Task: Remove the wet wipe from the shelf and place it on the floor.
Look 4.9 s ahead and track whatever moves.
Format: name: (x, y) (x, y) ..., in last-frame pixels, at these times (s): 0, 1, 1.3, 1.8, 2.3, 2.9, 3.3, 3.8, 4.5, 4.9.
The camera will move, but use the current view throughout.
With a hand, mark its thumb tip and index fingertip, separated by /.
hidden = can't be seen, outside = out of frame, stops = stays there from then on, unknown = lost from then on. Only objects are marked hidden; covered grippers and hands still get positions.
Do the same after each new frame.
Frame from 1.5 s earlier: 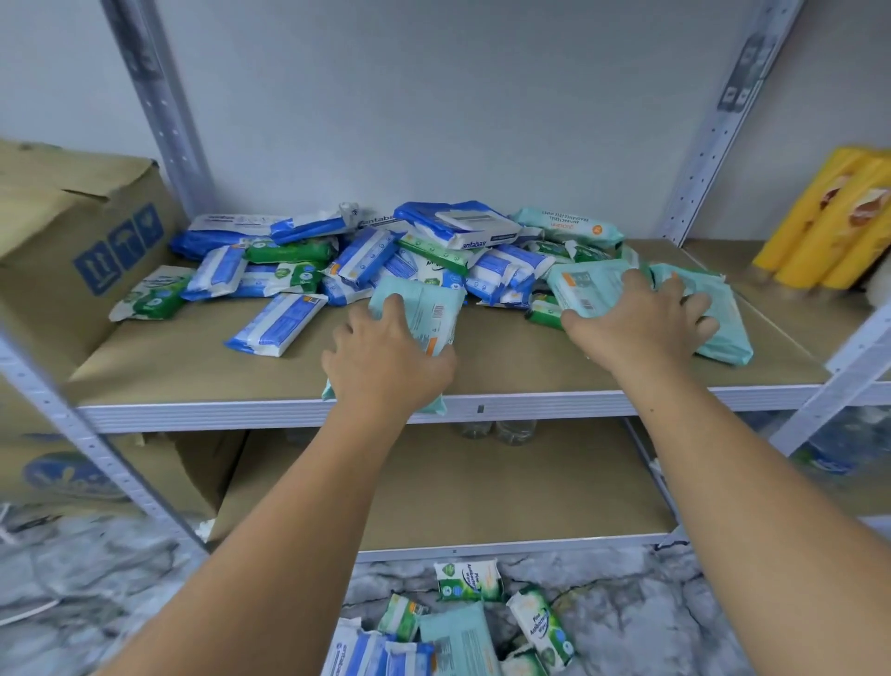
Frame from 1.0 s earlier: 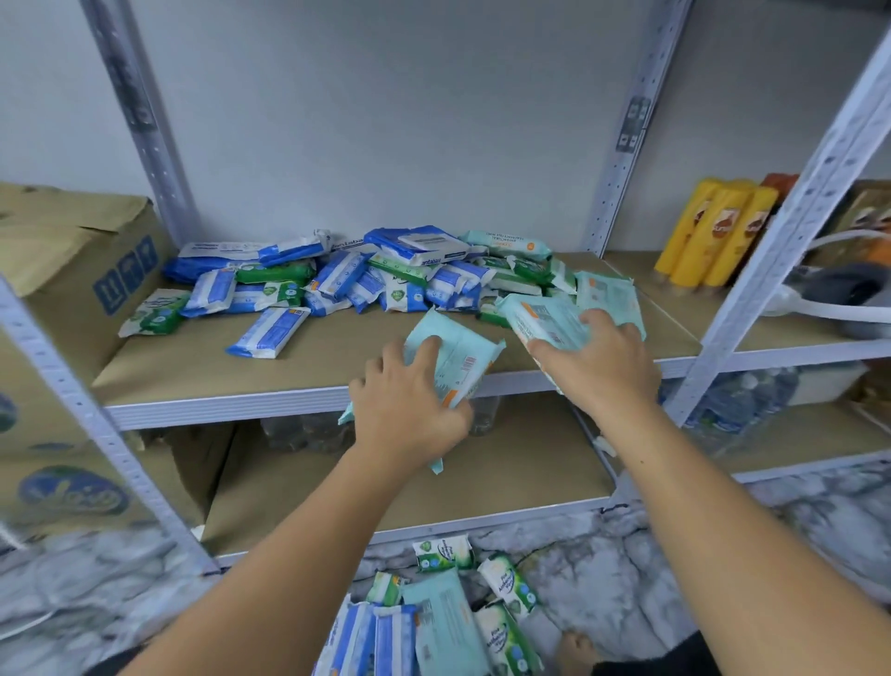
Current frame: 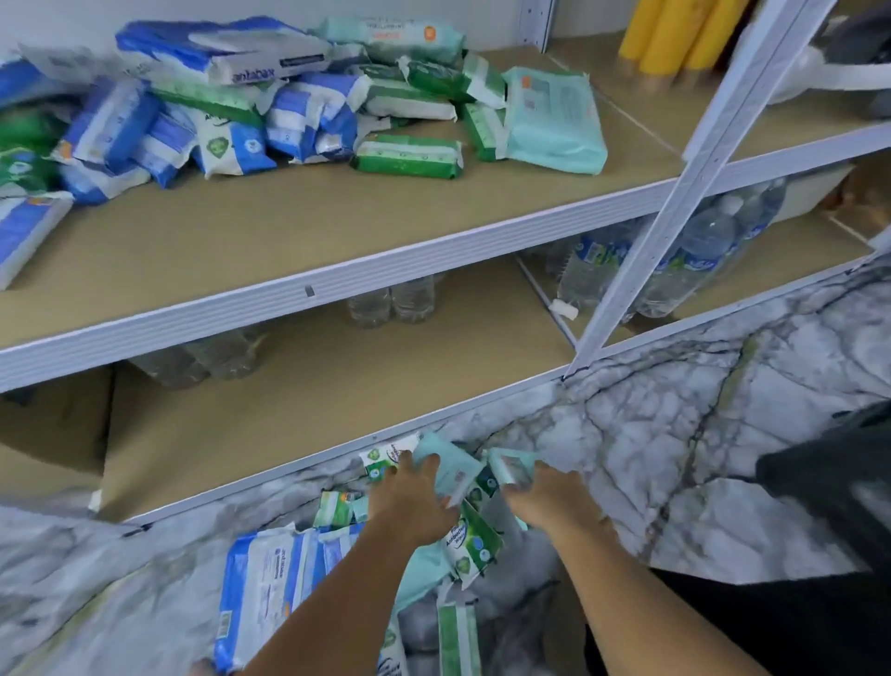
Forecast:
large mint wet wipe pack: (511, 474) (523, 495) stops
small blue wet wipe pack: (25, 234) (25, 234) (25, 234) (25, 234) (25, 234) (14, 253) (142, 270) (357, 598) (419, 631) (417, 631)
small green wet wipe pack: (408, 156) (408, 156) (408, 156) (408, 156) (394, 178) (278, 224) (315, 232) (460, 540) (484, 630) (487, 626)
left hand: (459, 506)/(435, 453) (426, 441)/(410, 422) (330, 331)/(319, 311) (262, 219)/(231, 193) (173, 206)/(134, 166) (15, 255)/outside (148, 278)/(105, 295) (364, 619)/(318, 617) (403, 653)/(392, 631) (403, 644)/(385, 628)
right hand: (501, 482)/(530, 482) (465, 430)/(478, 407) (421, 279)/(424, 255) (386, 186)/(397, 133) (363, 192)/(385, 165) (239, 233)/(283, 208) (288, 250)/(330, 227) (471, 569)/(494, 562) (488, 639)/(493, 605) (477, 625)/(490, 578)

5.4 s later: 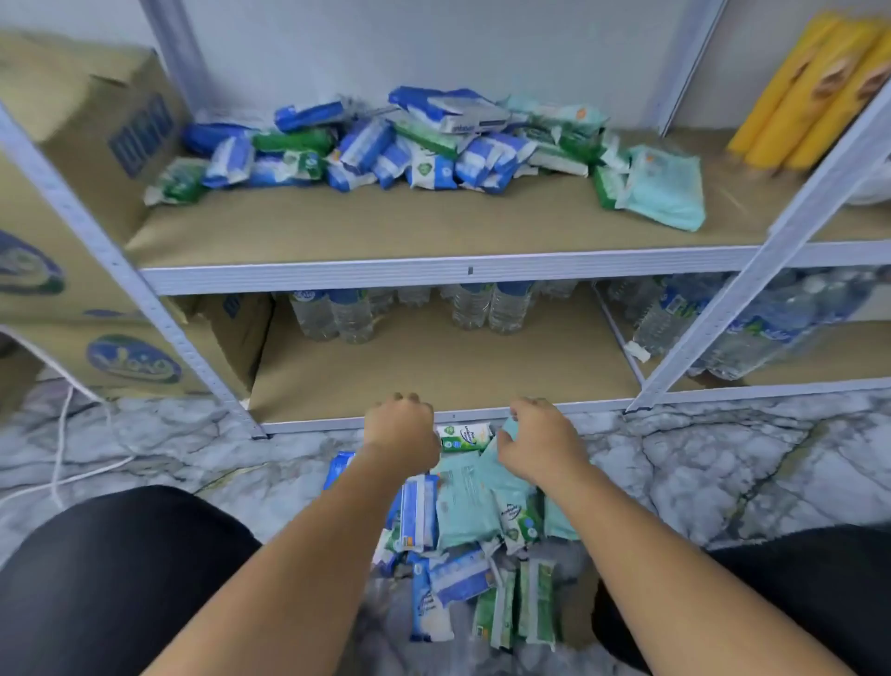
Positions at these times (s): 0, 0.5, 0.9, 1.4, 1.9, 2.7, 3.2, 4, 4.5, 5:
small blue and white wet wipe pack: (432, 170) (432, 170) (432, 170) (434, 185) (413, 189) (359, 140) (371, 139) (442, 374) (420, 528) (427, 541)
small blue wet wipe pack: (479, 160) (479, 160) (479, 160) (485, 174) (486, 185) (508, 133) (505, 136) (535, 369) (540, 529) (526, 554)
left hand: (428, 428)/(420, 419) (365, 233)/(367, 234) (421, 205)/(417, 172) (452, 194)/(441, 165) (444, 201)/(409, 183) (371, 163)/(332, 126) (392, 165)/(350, 132) (438, 404)/(428, 370) (448, 551)/(405, 506) (450, 556)/(413, 517)
right hand: (500, 427)/(512, 413) (462, 222)/(466, 199) (483, 197)/(475, 146) (477, 187)/(490, 173) (474, 202)/(498, 183) (514, 160)/(533, 161) (516, 166)/(530, 166) (539, 386)/(571, 409) (536, 554)/(549, 559) (518, 573)/(543, 557)

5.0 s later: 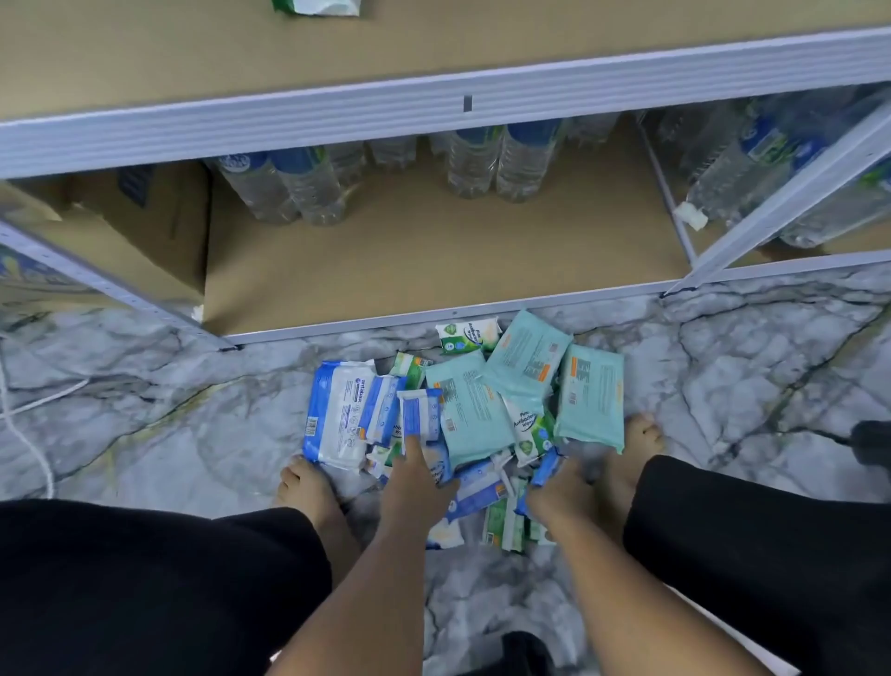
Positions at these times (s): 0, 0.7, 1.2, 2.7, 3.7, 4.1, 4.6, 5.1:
small blue and white wet wipe pack: (429, 467) (381, 527) stops
small blue wet wipe pack: (543, 477) (542, 506) stops
small green wet wipe pack: (317, 6) (317, 6) (317, 6) outside outside outside outside (409, 377)
small blue wet wipe packs: outside outside outside outside outside outside outside (573, 357)
left hand: (456, 478)/(413, 436) (417, 361)/(400, 327) (283, 57)/outside outside outside outside (254, 29)/outside (409, 408)/(390, 370)
right hand: (532, 490)/(560, 471) (513, 310)/(525, 266) (503, 6)/outside outside outside outside (570, 13)/outside (555, 367)/(605, 344)

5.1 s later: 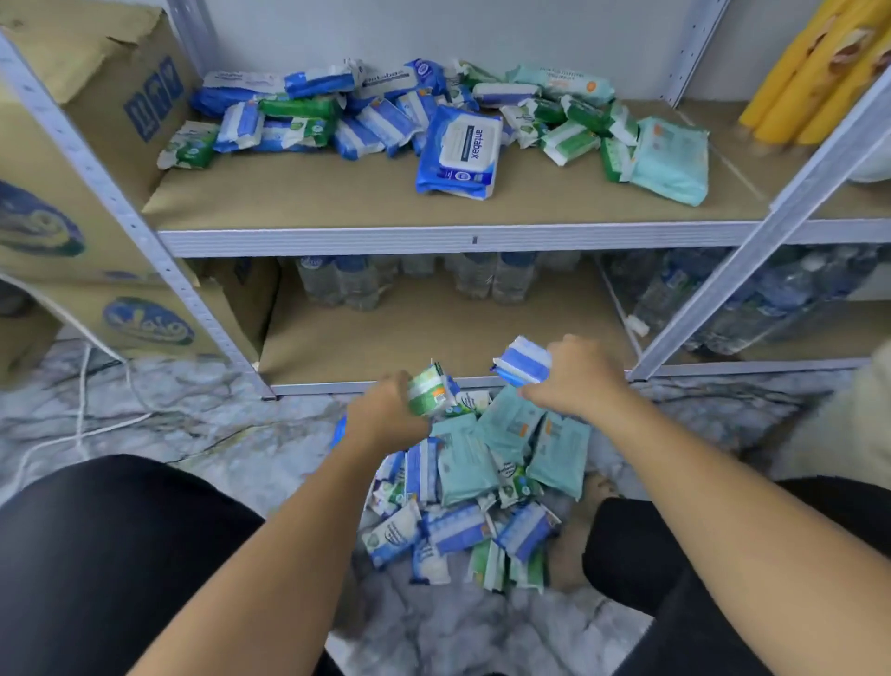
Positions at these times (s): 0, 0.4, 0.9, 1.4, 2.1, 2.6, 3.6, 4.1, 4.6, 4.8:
small green wet wipe pack: (427, 392) (446, 502) (446, 487) (432, 466) (426, 474) stops
small blue wet wipe packs: (525, 364) (512, 491) (511, 484) (514, 476) (525, 489) stops
small blue wet wipe pack: (387, 123) (387, 123) (387, 123) (387, 123) (387, 123) (387, 123) (393, 118) (390, 143) (406, 218) (430, 317)
small green wet wipe pack: (569, 141) (569, 141) (569, 141) (569, 141) (569, 141) (569, 141) (546, 160) (541, 142) (496, 203) (496, 316)
left hand: (424, 418)/(412, 393) (424, 522)/(428, 495) (447, 508)/(428, 477) (436, 483)/(416, 456) (441, 310)/(432, 310) (419, 189)/(416, 173) (411, 131)/(405, 158) (397, 165)/(367, 166) (423, 253)/(387, 252) (441, 353)/(415, 339)
right hand: (521, 388)/(552, 376) (519, 523)/(537, 500) (507, 503)/(530, 488) (513, 498)/(533, 472) (520, 309)/(523, 281) (536, 191)/(543, 163) (528, 154)/(555, 165) (544, 173)/(558, 171) (505, 244)/(517, 241) (503, 354)/(515, 345)

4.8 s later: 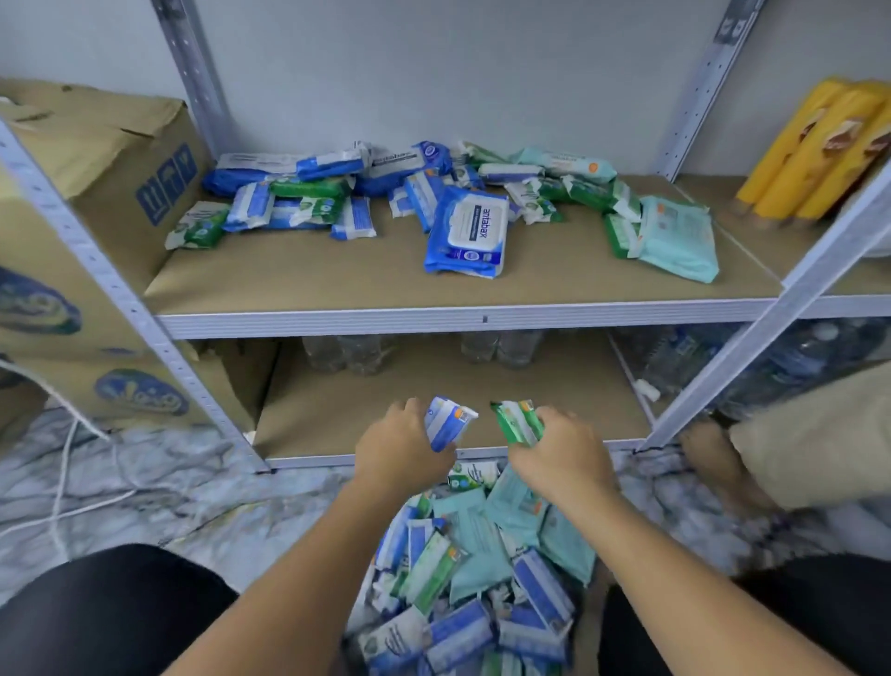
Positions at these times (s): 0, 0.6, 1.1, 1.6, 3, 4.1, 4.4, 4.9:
small blue wet wipe pack: (445, 424) (483, 535) (465, 561) stops
small green wet wipe pack: (518, 424) (532, 559) (537, 567) stops
large blue Antabax wipe pack: (468, 233) (468, 233) (468, 233) (468, 233) (473, 274) (358, 521) (358, 540) (362, 523)
large mint wet wipe pack: (677, 237) (677, 237) (677, 237) (677, 237) (618, 250) (466, 517) (453, 517) (446, 506)
left hand: (451, 441)/(423, 424) (487, 550)/(463, 523) (496, 516)/(479, 491) (544, 290)/(533, 259) (508, 291)/(487, 249) (384, 508)/(358, 488) (383, 511)/(363, 496) (373, 504)/(367, 505)
right hand: (518, 444)/(531, 432) (536, 574)/(544, 547) (532, 525)/(545, 510) (615, 309)/(626, 283) (598, 252)/(632, 236) (442, 518)/(461, 489) (434, 517)/(441, 484) (435, 504)/(448, 470)

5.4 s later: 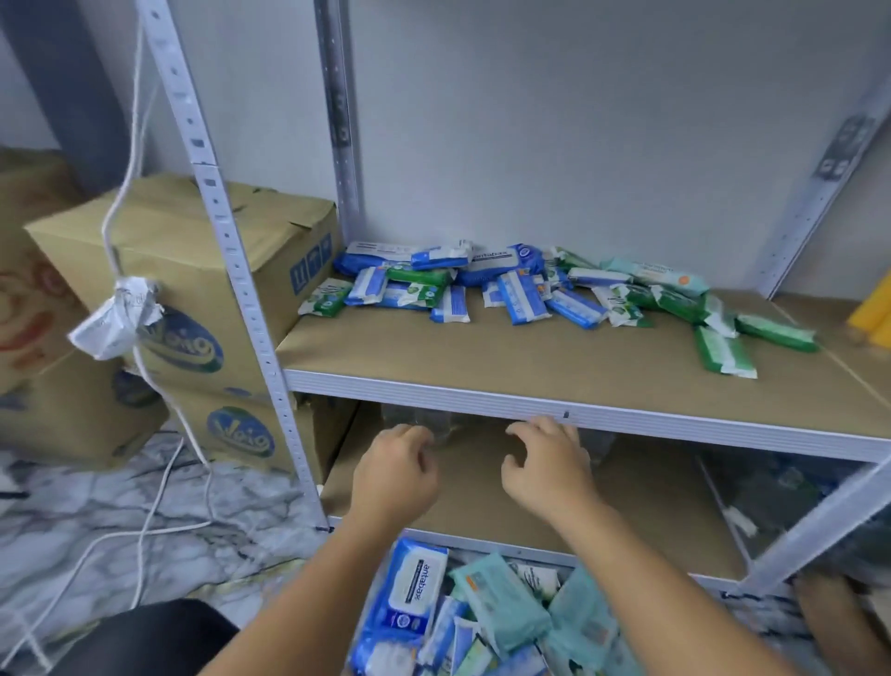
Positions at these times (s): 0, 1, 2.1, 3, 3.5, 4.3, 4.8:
small blue wet wipe pack: (450, 304) (456, 302) (462, 328) (452, 552) (447, 627) (447, 652) hidden
small blue wet wipe pack: (521, 295) (519, 296) (518, 294) (541, 552) (541, 660) outside hidden
left hand: (420, 455)/(428, 449) (474, 317)/(459, 309) (461, 343)/(447, 336) (444, 583)/(428, 569) (455, 650)/(434, 603) (470, 564)/(456, 545) (494, 376)/(497, 358)
right hand: (507, 456)/(506, 429) (509, 316)/(530, 308) (508, 306)/(534, 318) (544, 576)/(567, 583) (533, 675)/(561, 637) (526, 548)/(549, 538) (550, 360)/(554, 346)

